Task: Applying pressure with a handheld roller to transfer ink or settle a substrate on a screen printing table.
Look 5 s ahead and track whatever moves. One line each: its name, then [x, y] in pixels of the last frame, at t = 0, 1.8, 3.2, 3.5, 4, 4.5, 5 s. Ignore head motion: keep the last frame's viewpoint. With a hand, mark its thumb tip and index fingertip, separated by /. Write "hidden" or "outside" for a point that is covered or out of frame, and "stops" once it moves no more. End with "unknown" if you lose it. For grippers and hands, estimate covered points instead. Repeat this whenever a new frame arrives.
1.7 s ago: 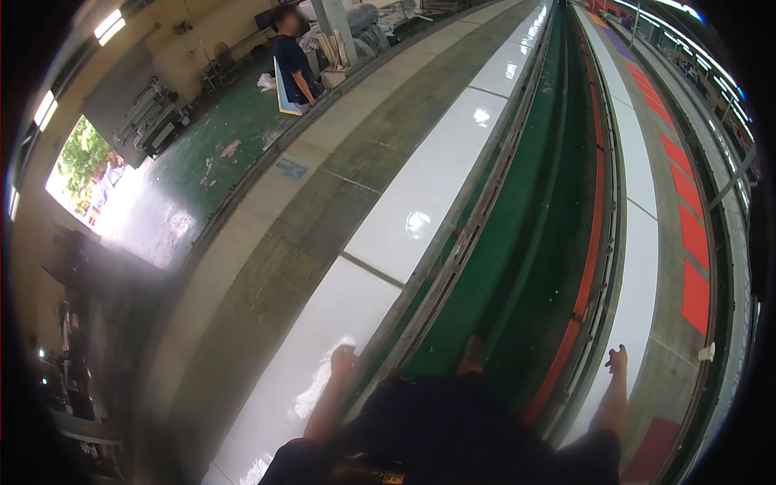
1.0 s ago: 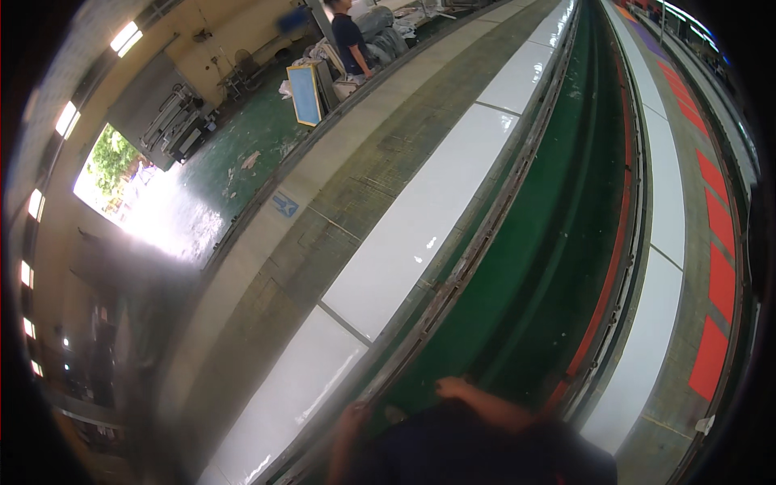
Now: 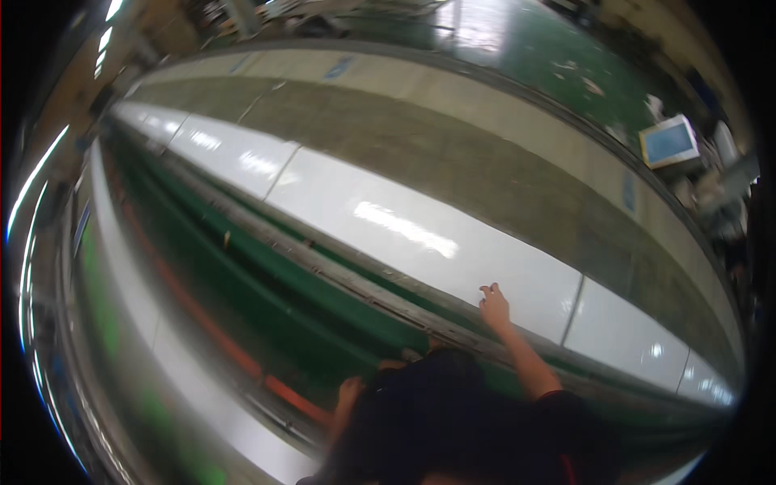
gray roller with metal axle: hidden [146, 147] [151, 126] [154, 126] [159, 111] [175, 105] [171, 108]
left hand: [360, 377]/[360, 376] [193, 283]/[197, 287] [162, 140]/[163, 138] [165, 140]/[167, 140] [171, 124]/[174, 123] [191, 107]/[191, 109] [195, 103]/[194, 106]
right hand: [483, 299]/[482, 290] [198, 188]/[198, 184] [180, 153]/[183, 153] [177, 154]/[180, 152] [185, 138]/[186, 137] [205, 110]/[207, 111] [190, 134]/[189, 141]

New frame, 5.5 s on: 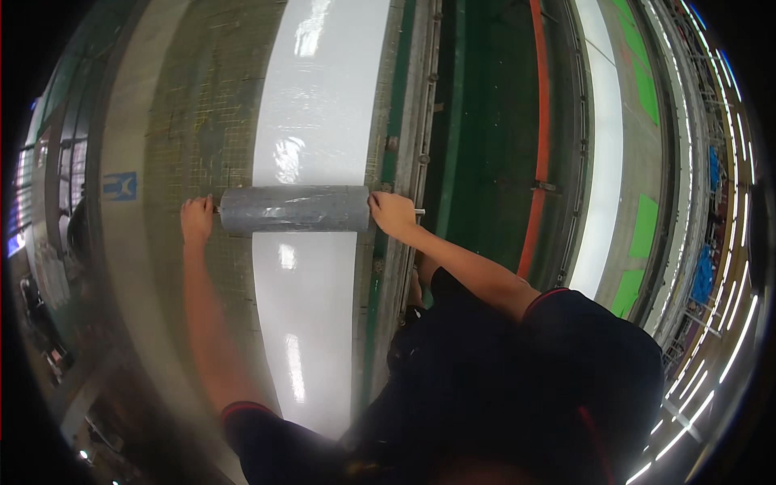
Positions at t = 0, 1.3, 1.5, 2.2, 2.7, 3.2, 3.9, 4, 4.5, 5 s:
gray roller with metal axle: [295, 209] [320, 145] [326, 136] [344, 59] outside outside outside outside outside outside
left hand: [208, 196]/[205, 209] [262, 148]/[232, 152] [260, 146]/[233, 148] [277, 71]/[263, 64] [316, 5]/[307, 0] outside outside outside outside outside
right hand: [369, 198]/[373, 206] [356, 163]/[363, 175] [354, 161]/[361, 176] [366, 124]/[369, 123] [381, 57]/[383, 58] [383, 15]/[384, 17] outside outside outside outside

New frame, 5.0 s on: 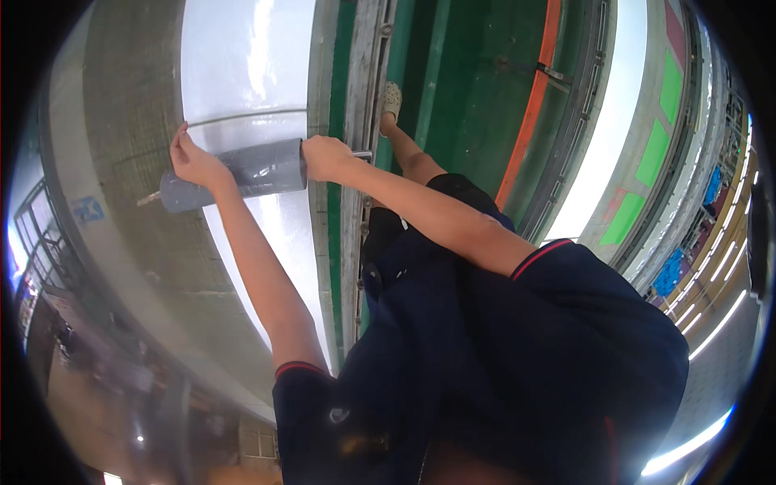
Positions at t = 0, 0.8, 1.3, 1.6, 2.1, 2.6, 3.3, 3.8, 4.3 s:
gray roller with metal axle: [234, 173] [228, 51] outside outside hidden hidden hidden hidden hidden
left hand: [186, 133]/[189, 123] [197, 41]/[185, 36] outside unknown
right hand: [316, 170]/[315, 165] [317, 70]/[327, 69] outside outside outside unknown

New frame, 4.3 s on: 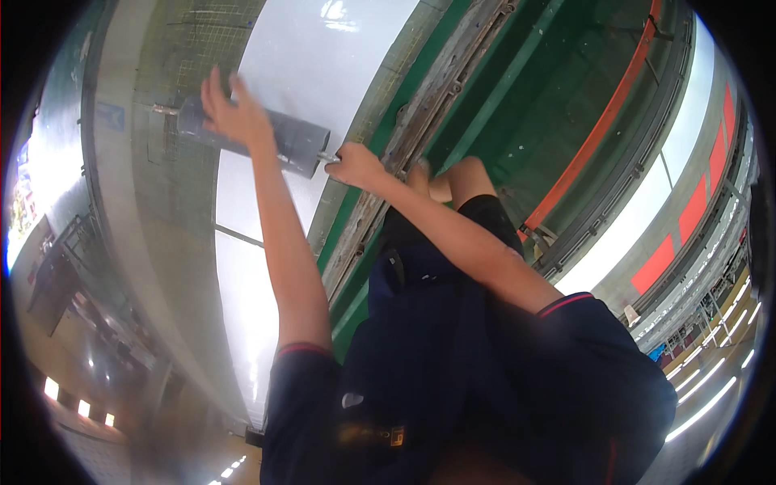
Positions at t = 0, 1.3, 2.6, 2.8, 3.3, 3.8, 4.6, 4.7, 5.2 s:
right hand: [329, 172]/[342, 172] outside unknown

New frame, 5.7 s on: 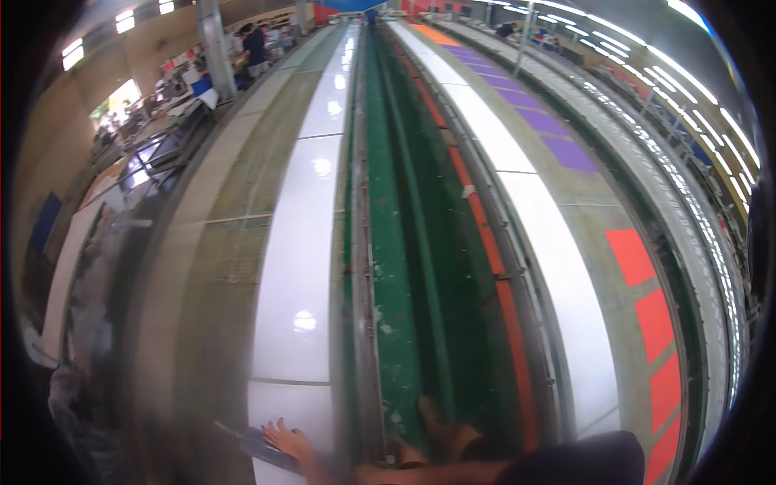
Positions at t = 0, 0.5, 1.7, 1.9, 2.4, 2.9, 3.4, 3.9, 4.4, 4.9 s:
gray roller with metal axle: [284, 453] outside [287, 476] [287, 475] [287, 484] [282, 443] [279, 423] [272, 355] [274, 295] [278, 246]
left hand: [292, 432]/[280, 421] outside [287, 455]/[258, 460] [287, 463]/[268, 456] [286, 478]/[275, 470] [277, 438]/[271, 430] [274, 395]/[272, 394] [279, 355]/[256, 354] [270, 275]/[260, 272] [278, 210]/[269, 210]
right hand: [346, 483]/[350, 480] outside outside outside/[358, 481] outside [345, 461]/[351, 458] [344, 431]/[347, 428] [324, 366]/[325, 364] [329, 306]/[332, 307] [325, 254]/[331, 255]

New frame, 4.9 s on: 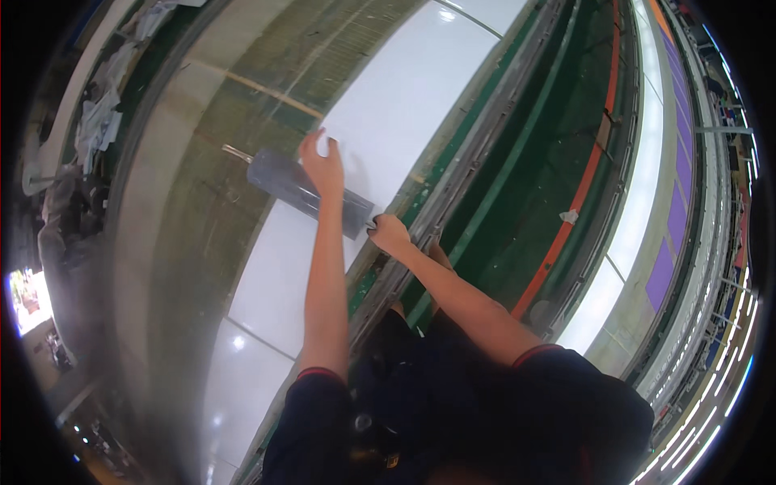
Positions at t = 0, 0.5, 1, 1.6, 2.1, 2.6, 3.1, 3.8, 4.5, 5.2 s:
gray roller with metal axle: [309, 194] [355, 128] [408, 55] [449, 10] outside outside outside outside outside outside
left hand: [332, 141]/[319, 133] [368, 87]/[352, 76] [451, 26]/[448, 21] outside outside outside outside outside outside outside
right hand: [368, 226]/[374, 225] [401, 184]/[405, 188] [451, 108]/[455, 113] [492, 55]/[495, 60] [507, 30]/[510, 34] [521, 6]/[522, 10] outside/[534, 0] outside outside outside

